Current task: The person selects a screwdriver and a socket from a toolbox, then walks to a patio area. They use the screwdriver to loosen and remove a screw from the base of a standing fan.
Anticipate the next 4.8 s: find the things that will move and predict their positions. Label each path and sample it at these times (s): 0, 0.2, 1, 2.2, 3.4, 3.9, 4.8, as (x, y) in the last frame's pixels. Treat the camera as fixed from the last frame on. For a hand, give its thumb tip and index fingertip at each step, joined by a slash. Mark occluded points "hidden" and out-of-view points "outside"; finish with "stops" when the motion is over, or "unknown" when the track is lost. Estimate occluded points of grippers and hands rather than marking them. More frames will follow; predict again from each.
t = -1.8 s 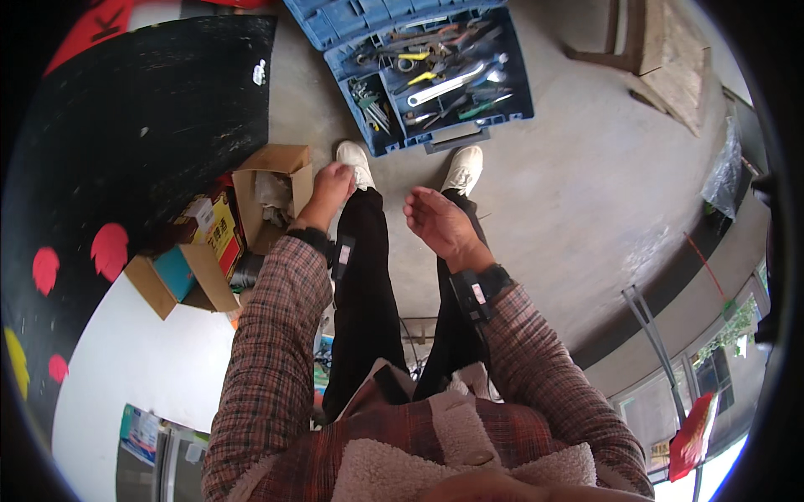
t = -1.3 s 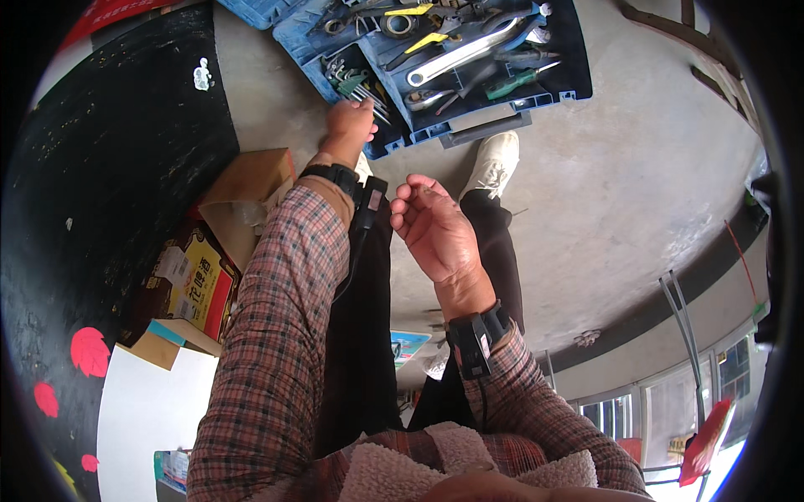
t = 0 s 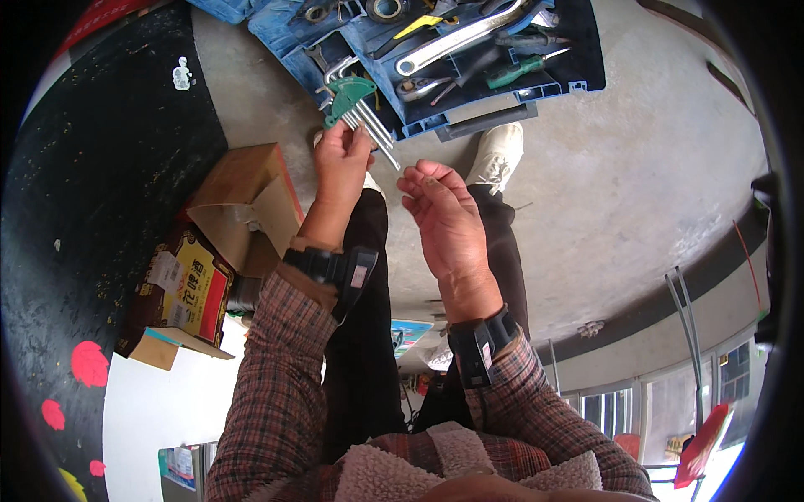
hex key set in green holder: (353, 103) (372, 133) (409, 163) (421, 160) (452, 160) (450, 152) (456, 149)
left hand: (366, 126)/(370, 121) (372, 173)/(379, 169) (386, 201)/(397, 197) (403, 195)/(402, 199) (363, 127)/(362, 127) (400, 179)/(413, 187) (409, 193)/(417, 198)
right hand: (430, 178)/(420, 166) (434, 175)/(432, 158) (428, 180)/(419, 170) (438, 174)/(428, 168) (456, 175)/(441, 172) (452, 171)/(440, 162) (459, 167)/(442, 154)

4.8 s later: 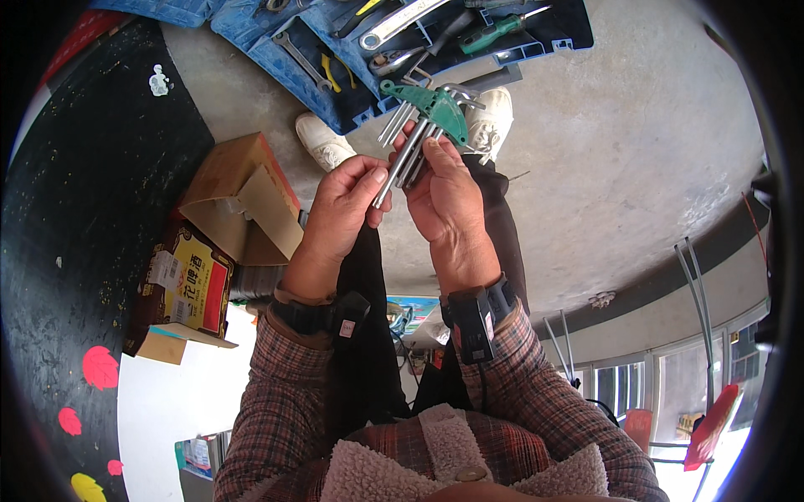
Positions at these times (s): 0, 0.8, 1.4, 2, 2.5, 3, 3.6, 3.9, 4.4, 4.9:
hex key set in green holder: (427, 119) (410, 125) (402, 132) (404, 132) (396, 132) (384, 129) (391, 146) (394, 142) (394, 144) (323, 130)
left hand: (382, 169)/(392, 174) (386, 146)/(385, 143) (392, 169)/(378, 171) (397, 171)/(381, 173) (386, 159)/(385, 168) (373, 161)/(380, 157) (366, 175)/(376, 156) (367, 173)/(382, 150) (362, 170)/(384, 159) (323, 149)/(333, 148)
right hand: (436, 138)/(416, 126) (418, 148)/(408, 138) (405, 156)/(391, 140) (402, 155)/(387, 143) (404, 155)/(393, 142) (392, 159)/(385, 145) (392, 162)/(392, 133) (395, 159)/(394, 131) (402, 159)/(399, 137) (391, 160)/(388, 144)

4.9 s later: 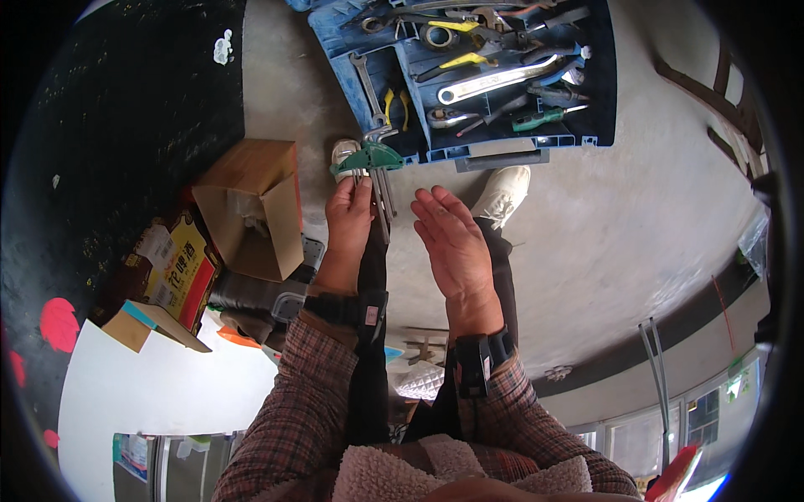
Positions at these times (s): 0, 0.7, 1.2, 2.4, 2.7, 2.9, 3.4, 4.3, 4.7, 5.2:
hex key set in green holder: (372, 161) (434, 189) (468, 197) (473, 189) (476, 187) (476, 186) (475, 184) (472, 179) stops
small yellow-handled needle-nose pliers: (394, 103) (394, 103) (394, 103) (394, 108) (394, 109) (373, 132) (371, 133) (389, 119) (397, 113) (397, 113)
left hand: (367, 178)/(376, 180) (422, 236)/(419, 229) (405, 175)/(397, 158) (396, 104)/(388, 101) (392, 122)/(382, 120) (380, 147)/(367, 148) (377, 149)/(364, 150) (392, 104)/(390, 104) (426, 200)/(422, 180) (356, 46)/(347, 36)
right hand: (440, 206)/(436, 191) (413, 211)/(428, 191) (466, 202)/(465, 197) (466, 198)/(469, 196) (472, 198)/(474, 196) (472, 194)/(474, 193) (474, 192)/(476, 188) (471, 190)/(473, 188) (465, 191)/(468, 182) (475, 193)/(475, 184)

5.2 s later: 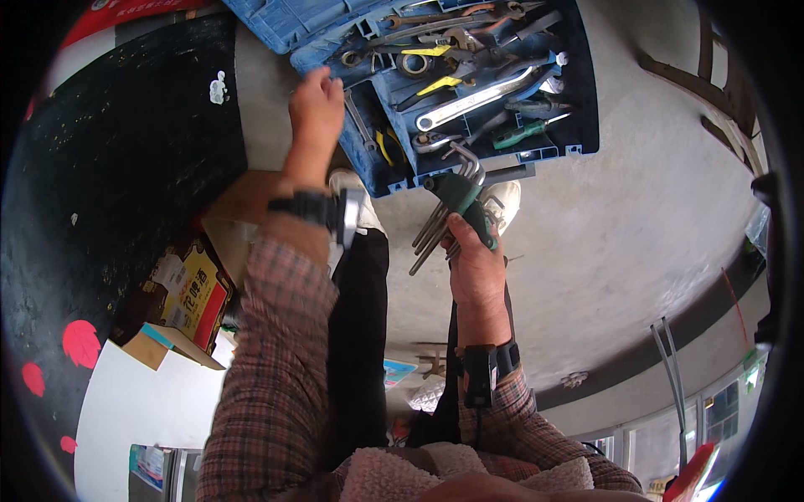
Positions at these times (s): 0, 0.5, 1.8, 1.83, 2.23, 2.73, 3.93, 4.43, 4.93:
hex key set in green holder: (455, 201) (449, 190) (444, 188) (444, 188) (450, 189) (460, 188) (463, 200) stops
long silver ring wrench: (428, 29) (422, 34) (462, 54) stops
small dark hex key: hidden hidden hidden hidden hidden (396, 183) (439, 215) (447, 212) (433, 200)
left hand: (337, 82)/(329, 72) (339, 59)/(330, 65) (349, 73)/(335, 77) (348, 71)/(334, 73) (351, 67)/(339, 66) (401, 189)/(394, 182) (431, 229)/(425, 220) (439, 229)/(436, 216) (426, 214)/(417, 203)
right hand: (453, 217)/(454, 207) (445, 202)/(448, 193) (441, 201)/(443, 194) (441, 201)/(443, 194) (446, 201)/(449, 194) (459, 200)/(458, 192) (460, 214)/(459, 206) stops

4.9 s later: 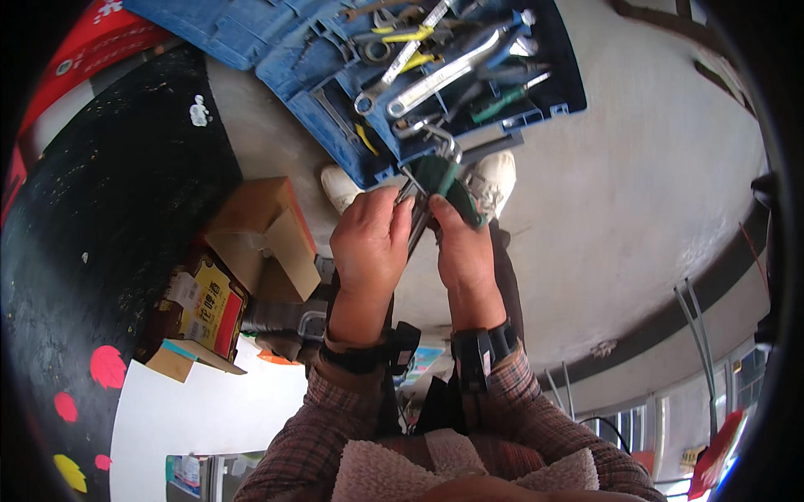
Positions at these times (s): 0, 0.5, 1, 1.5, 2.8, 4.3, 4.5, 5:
hex key set in green holder: (438, 181) (431, 182) (426, 173) (426, 171) (426, 175) (470, 152) (478, 153) (485, 155)
small dark hex key: (407, 186) (292, 77) hidden hidden hidden hidden hidden hidden
left hand: (403, 201)/(391, 192) (303, 78)/(294, 89) (311, 64)/(297, 69) (317, 66)/(302, 70) (411, 178)/(414, 162) (354, 12)/(350, 11) (351, 9)/(349, 8) (351, 2)/(351, 3)
right hand: (435, 198)/(436, 185) (430, 196)/(428, 186) (427, 186)/(427, 178) (424, 184)/(424, 177) (428, 192)/(428, 177) (462, 177)/(466, 166) (470, 178)/(473, 166) (476, 179)/(480, 166)

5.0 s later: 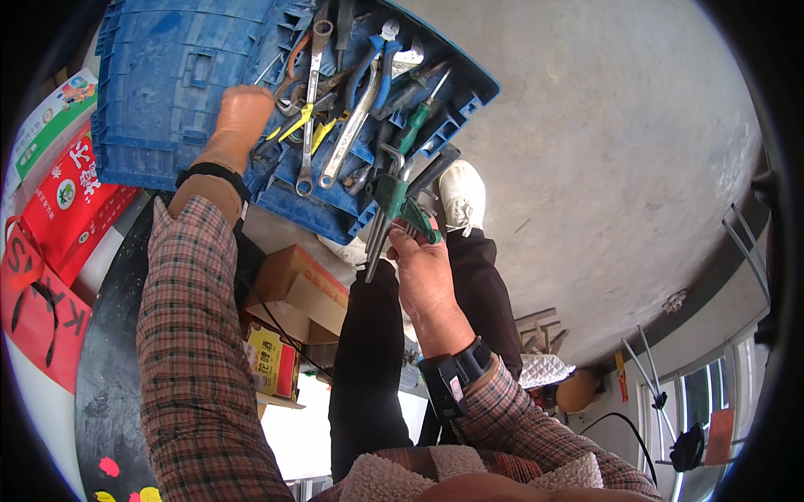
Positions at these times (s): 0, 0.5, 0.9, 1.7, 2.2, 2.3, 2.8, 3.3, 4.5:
hex key set in green holder: (394, 202) (397, 204) (388, 217) (375, 226) (400, 215) stops
long silver hex key: (265, 72) (238, 96) (286, 220) (294, 234) (275, 237) (278, 234) (301, 227) (303, 226) (313, 224)
left hand: (257, 103)/(258, 103) (232, 126)/(226, 118) (308, 236)/(308, 225) (328, 251)/(326, 239) (307, 256)/(305, 244) (312, 258)/(310, 245) (330, 257)/(328, 243) stops
right hand: (393, 229)/(393, 214) (394, 231)/(397, 219) (389, 243)/(389, 226) (381, 252)/(380, 238) (409, 232)/(399, 226) (411, 230)/(398, 227) (403, 230)/(388, 228) (403, 233)/(387, 232) (405, 236)/(394, 229)

